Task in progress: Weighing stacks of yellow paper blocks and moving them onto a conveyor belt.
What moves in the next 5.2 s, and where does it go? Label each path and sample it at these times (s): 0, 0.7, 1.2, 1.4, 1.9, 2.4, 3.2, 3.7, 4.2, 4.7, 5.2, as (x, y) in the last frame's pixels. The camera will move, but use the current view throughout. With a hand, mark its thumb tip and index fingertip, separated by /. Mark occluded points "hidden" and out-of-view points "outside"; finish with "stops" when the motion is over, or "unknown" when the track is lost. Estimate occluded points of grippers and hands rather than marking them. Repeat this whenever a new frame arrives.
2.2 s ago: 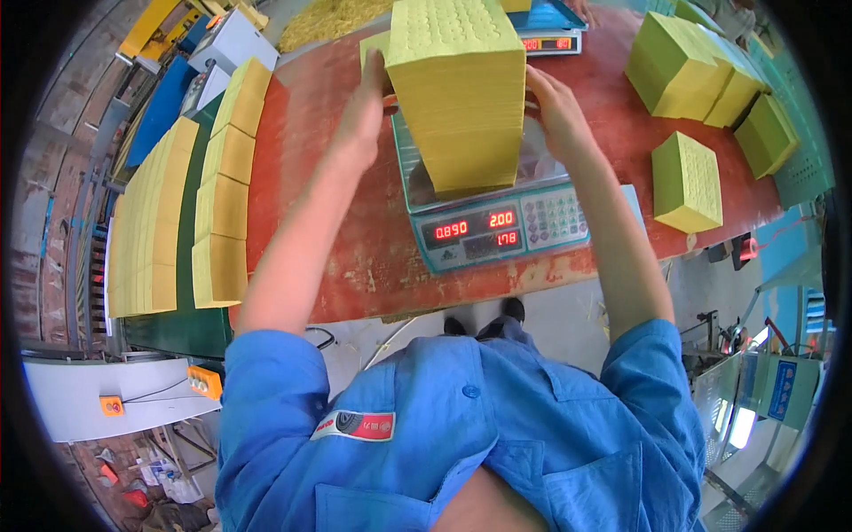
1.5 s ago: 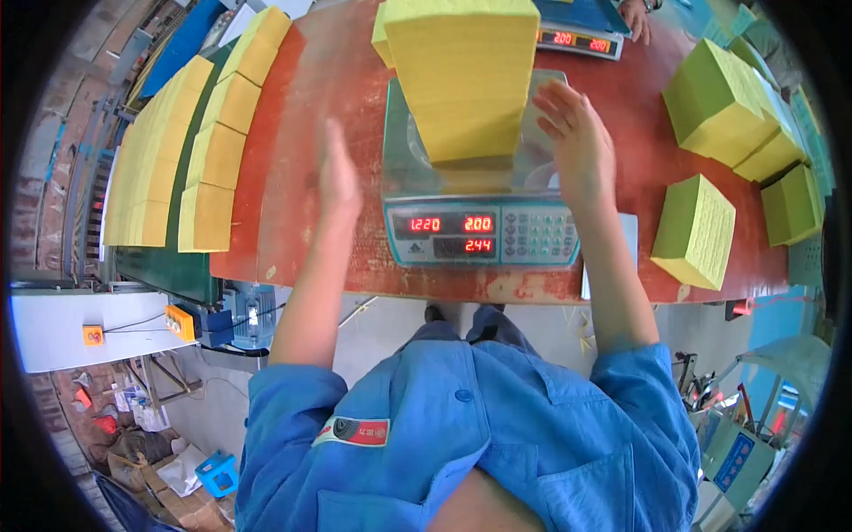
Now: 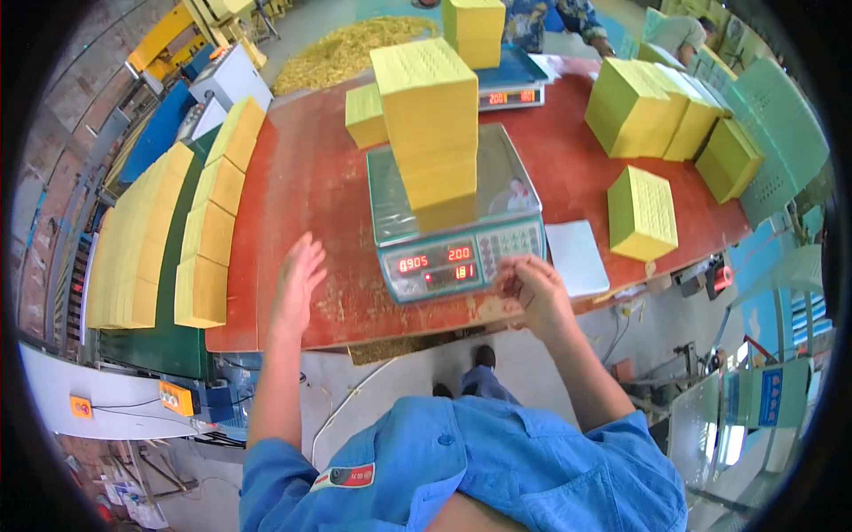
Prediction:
tall yellow paper stack: (429, 122) (418, 141) (422, 169) (431, 176) (697, 138) (694, 170) (722, 155) (713, 164) stops
yellow paper block: (201, 293) (201, 293) (201, 293) (201, 293) (201, 293) (201, 293) (201, 293) (201, 293) (201, 293) (252, 312) (318, 301)
left hand: (301, 249)/(309, 239) (360, 104)/(377, 119) (371, 118)/(393, 139) (369, 127)/(393, 141) (664, 92)/(658, 100) (707, 144)/(699, 158) (732, 149)/(716, 157) (536, 202)/(526, 197) (178, 297)/(177, 298) (230, 301)/(224, 294) (288, 305)/(314, 285)
right hand: (519, 266)/(504, 264) (447, 140)/(440, 136) (476, 265)/(457, 270) (465, 235)/(439, 235) (713, 195)/(693, 187) (705, 202)/(695, 200) (703, 212)/(702, 209) (602, 243)/(597, 245) (354, 379)/(348, 381) (347, 382)/(341, 378) (366, 323)/(343, 301)

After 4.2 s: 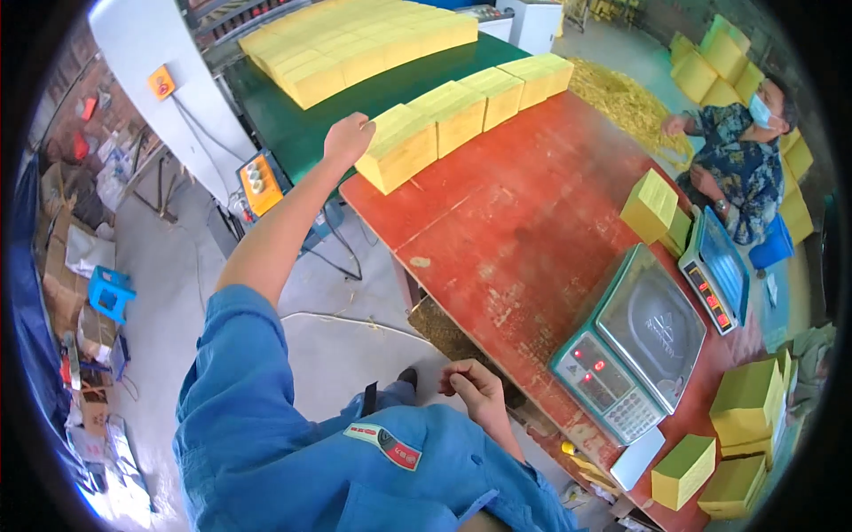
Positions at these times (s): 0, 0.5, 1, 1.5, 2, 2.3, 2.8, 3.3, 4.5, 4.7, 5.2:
yellow paper block: (395, 149) (423, 218) (531, 312) (700, 319) (681, 322) stops
yellow paper block: (449, 116) (449, 116) (449, 116) (449, 116) (449, 116) (449, 116) (504, 207) (502, 357) (468, 295) stops
left hand: (373, 126)/(368, 123) (419, 189)/(414, 174) (486, 272)/(517, 282) (688, 301)/(691, 308) (518, 206)/(515, 210) (419, 93)/(407, 89) (478, 201)/(486, 195) (460, 356)/(467, 332) (403, 298)/(423, 288) (413, 308)/(417, 278) (400, 290)/(427, 283)
right hand: (454, 376)/(447, 371) (423, 354)/(417, 342) (562, 385)/(574, 357) (724, 339)/(728, 325) (703, 342)/(714, 320) (589, 348)/(593, 325) (481, 355)/(482, 341) (512, 394)/(501, 382) (478, 304)/(480, 283) (460, 318)/(483, 295) (494, 313)/(497, 297)

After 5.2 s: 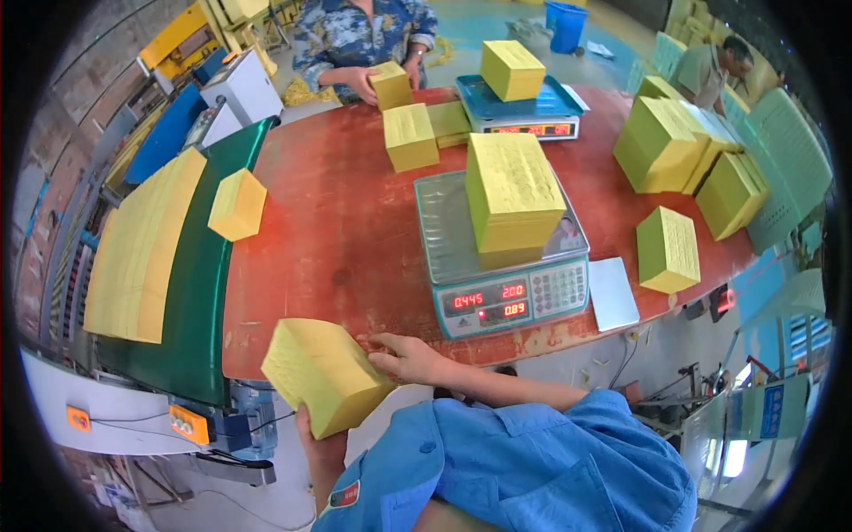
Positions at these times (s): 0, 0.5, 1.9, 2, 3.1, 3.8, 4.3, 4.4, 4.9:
yellow paper block: (513, 194) (513, 194) (509, 221) (505, 220) (510, 210) stops
yellow paper block: (326, 376) (526, 120) (522, 142) (513, 139) (524, 152) stops
left hand: (306, 406)/(319, 382) (463, 111)/(474, 117) (450, 166)/(464, 169) (456, 169)/(469, 171) (338, 430)/(317, 423) (451, 392)/(459, 388) (680, 288)/(685, 274) (674, 283)/(679, 267) (672, 275)/(672, 271)
right hand: (371, 355)/(369, 338) (553, 130)/(532, 131) (540, 152)/(517, 152) (538, 150)/(514, 151) (529, 400)/(517, 400) (530, 403)/(516, 402) (624, 364)/(613, 362) (632, 361)/(621, 359) unknown

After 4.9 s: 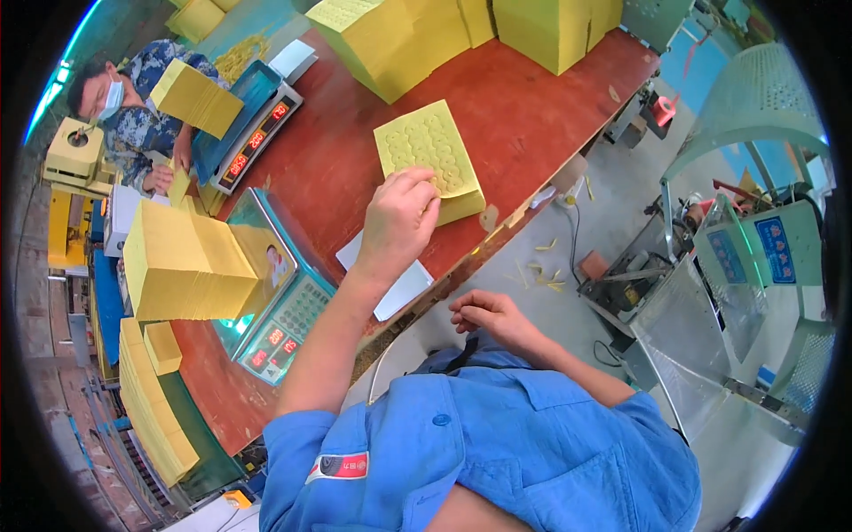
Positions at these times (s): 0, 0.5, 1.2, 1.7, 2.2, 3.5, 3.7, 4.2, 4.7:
thin sheaf of embossed yellow sheets: (425, 150) (449, 234) (128, 229) (160, 221) (161, 218) hidden hidden hidden hidden
left hand: (434, 202)/(430, 197) (457, 301)/(439, 271) (101, 267)/(114, 272) (137, 249)/(148, 262) (137, 251)/(148, 261) (285, 410)/(300, 417) (285, 410)/(307, 409) (284, 410)/(306, 409) (286, 412)/(309, 415)

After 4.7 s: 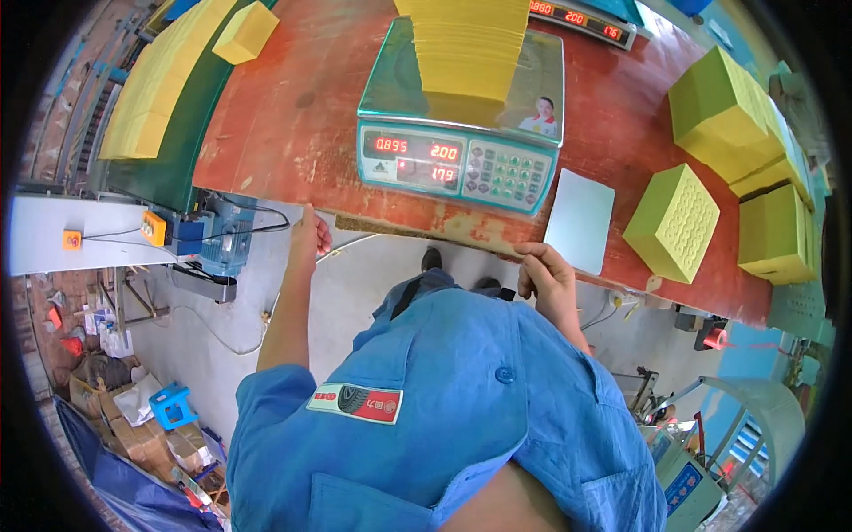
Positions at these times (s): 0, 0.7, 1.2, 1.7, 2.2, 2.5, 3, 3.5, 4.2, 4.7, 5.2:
yellow paper block: (466, 66) (466, 66) (457, 83) (463, 92) (619, 142) (768, 231) (734, 226) (741, 241) stops
yellow paper block: (469, 17) (469, 17) (443, 12) (439, 14) (588, 37) (779, 174) (755, 185) (763, 212) (773, 235) (773, 235) (774, 224)
thin sheaf of embossed yellow sheets: hidden outside outside outside outside (739, 98) (742, 153) (753, 188) (762, 205) (762, 203) (768, 198)
left hand: (307, 204)/(323, 229) outside outside outside outside (774, 123)/(760, 130) (766, 175)/(750, 184) (769, 191)/(753, 190) (791, 225)/(792, 239) (790, 232)/(792, 238) (776, 194)/(765, 201)
right hand: (528, 259)/(517, 251) outside (517, 38)/(500, 43) (484, 153)/(461, 150) (620, 183)/(594, 166) (760, 255)/(749, 234) (734, 244)/(725, 234) (722, 276)/(724, 266) (751, 284)/(763, 276) (755, 283)/(766, 275) (793, 255)/(795, 250)

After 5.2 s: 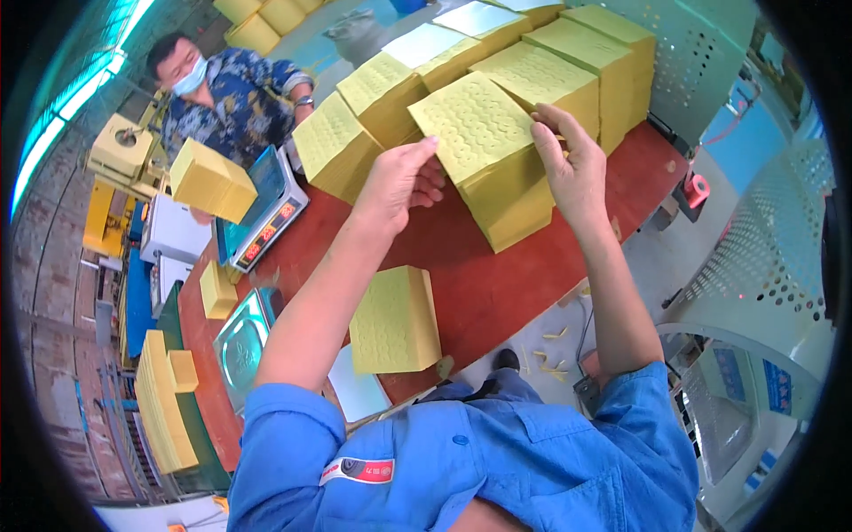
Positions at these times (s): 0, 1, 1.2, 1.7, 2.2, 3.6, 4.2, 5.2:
yellow paper block: (486, 149) (488, 153) (482, 154) (479, 153) (480, 155) (451, 160) stops
thin sheaf of embossed yellow sheets: (474, 126) (472, 131) (466, 133) (462, 136) (459, 136) (481, 116) (481, 116) (459, 118)
left hand: (434, 140)/(438, 165) (434, 156)/(431, 171) (408, 147)/(411, 160) (425, 152)/(425, 169) (421, 153)/(425, 168) (268, 320)/(288, 333) (305, 326)/(321, 340) (393, 268)/(442, 250)
right hand: (538, 129)/(543, 111) (551, 153)/(543, 133) (551, 160)/(543, 138) (539, 160)/(533, 142) (532, 172)/(528, 147) (556, 246)/(568, 219) (492, 210)/(485, 170) (484, 164)/(486, 158)

